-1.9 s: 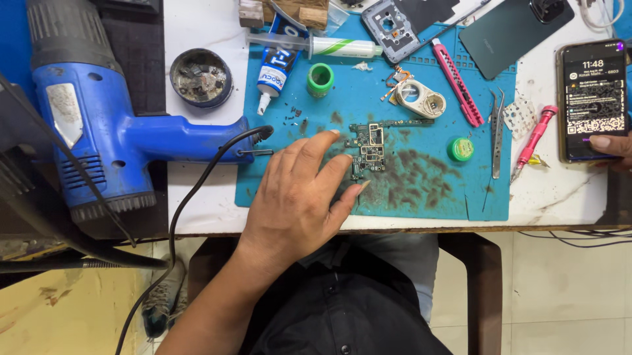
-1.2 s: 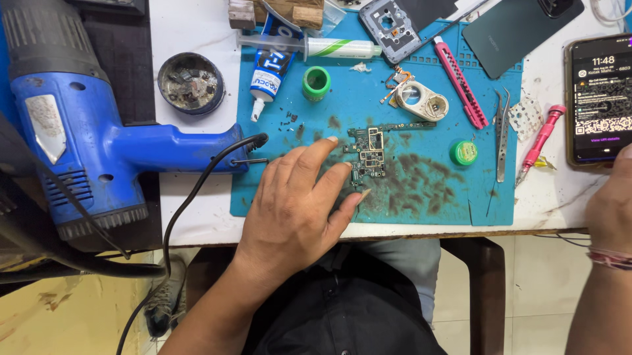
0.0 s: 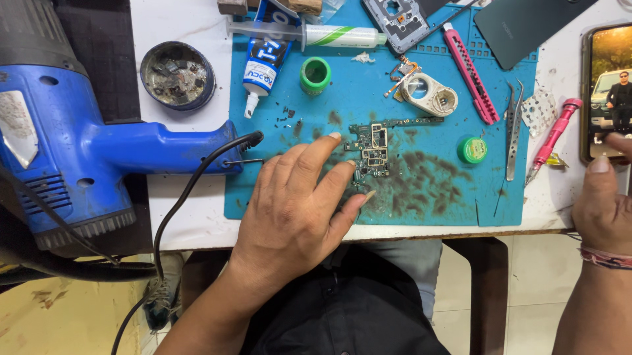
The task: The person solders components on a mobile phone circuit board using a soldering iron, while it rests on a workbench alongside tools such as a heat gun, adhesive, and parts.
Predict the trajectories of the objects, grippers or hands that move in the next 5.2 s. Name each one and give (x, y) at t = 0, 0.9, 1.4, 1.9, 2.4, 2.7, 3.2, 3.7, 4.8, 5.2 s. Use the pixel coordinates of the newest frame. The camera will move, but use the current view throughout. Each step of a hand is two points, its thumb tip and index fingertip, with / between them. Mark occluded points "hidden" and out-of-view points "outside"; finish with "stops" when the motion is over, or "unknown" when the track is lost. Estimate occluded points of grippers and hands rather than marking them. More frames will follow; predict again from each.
green-handled soldering iron: hidden hidden hidden hidden hidden hidden hidden hidden (431, 241) (418, 244)
right hand: (605, 158)/(600, 144) (590, 139)/(588, 124) (594, 108)/(585, 111) (590, 131)/(577, 113) (581, 155)/(578, 138) (539, 194)/(550, 184) (528, 168)/(541, 160) (506, 190)/(523, 182) (436, 247)/(438, 229) (424, 245)/(427, 230)

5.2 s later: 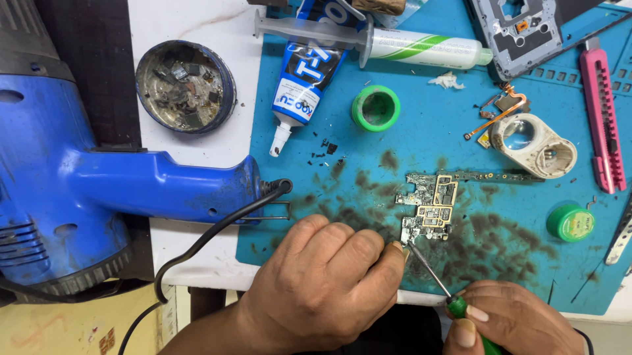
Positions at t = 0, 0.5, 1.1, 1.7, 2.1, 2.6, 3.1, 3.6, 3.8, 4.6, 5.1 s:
green-handled soldering iron: (457, 307) (457, 309) (453, 309) (453, 301) (453, 300) (453, 301) (453, 305) (481, 285) (472, 289) (463, 285) (464, 284)
left hand: (393, 266)/(395, 245) (389, 273)/(391, 250) (395, 269)/(393, 246) (394, 270)/(396, 247) (395, 271)/(395, 249) (394, 271)/(395, 248) (394, 272)/(396, 249) (399, 267)/(398, 245) (408, 266)/(399, 234) (402, 264)/(398, 232) unknown
right hand: (464, 307)/(474, 296) (464, 309)/(473, 300) (463, 311)/(468, 300) (459, 303)/(473, 297) (458, 302)/(475, 298) (457, 302)/(474, 295) (460, 306)/(475, 297) (480, 295)/(505, 283) (478, 292)/(504, 286) (469, 288)/(494, 282) (467, 286)/(493, 280)

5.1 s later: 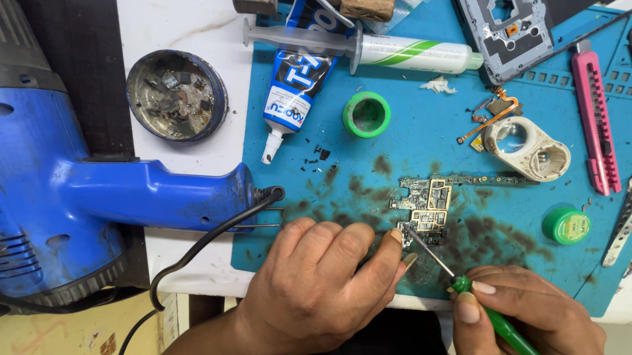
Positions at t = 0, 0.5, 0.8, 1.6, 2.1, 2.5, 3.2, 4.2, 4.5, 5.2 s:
phone circuit board: (427, 208) (427, 208) (426, 208) (434, 238) (429, 260) (430, 259) (441, 223) (438, 217) stops
green-handled soldering iron: (461, 285) (458, 287) (459, 286) (523, 303) outside outside (531, 302) (477, 311) stops
right hand: (464, 287)/(490, 280) (462, 288)/(487, 281) (463, 287)/(489, 281) (536, 332)/(548, 316) outside outside (530, 324)/(550, 316) (480, 320)/(493, 315) stops

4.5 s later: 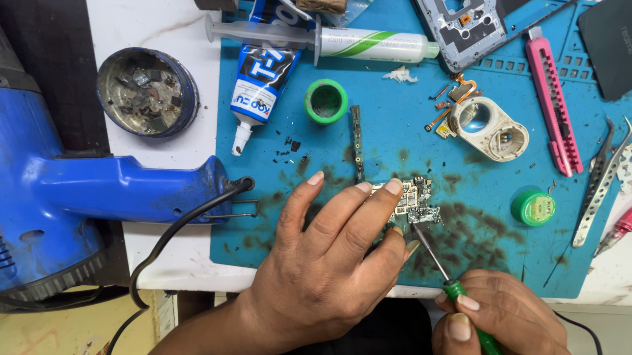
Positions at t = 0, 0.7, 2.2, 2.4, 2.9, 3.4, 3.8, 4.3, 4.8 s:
right hand: (456, 298)/(473, 292) (458, 301)/(474, 293) (466, 304)/(478, 296) (468, 304)/(478, 294) (469, 303)/(480, 295) (471, 305)/(479, 295) (462, 301)/(477, 293) stops

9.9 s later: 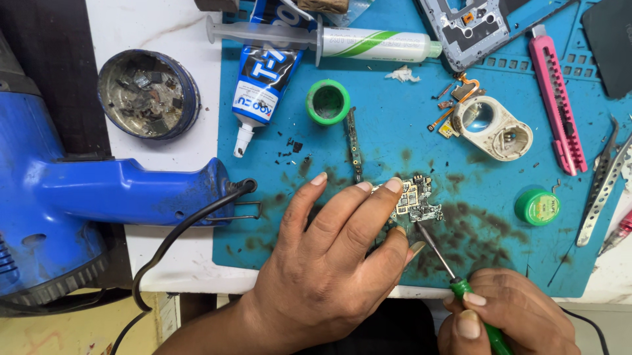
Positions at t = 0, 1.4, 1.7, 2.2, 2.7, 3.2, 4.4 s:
phone circuit board: (407, 198) (407, 198) (406, 198) (407, 198) (408, 199) (408, 198) (418, 231)
green-handled soldering iron: (460, 288) (458, 287) (460, 289) (462, 289) (462, 289) (463, 287) (526, 302)
right hand: (466, 302)/(482, 293) (461, 301)/(476, 293) (463, 301)/(477, 292) (465, 301)/(479, 292) (465, 301)/(479, 292) (465, 302)/(479, 293) (535, 330)/(553, 322)

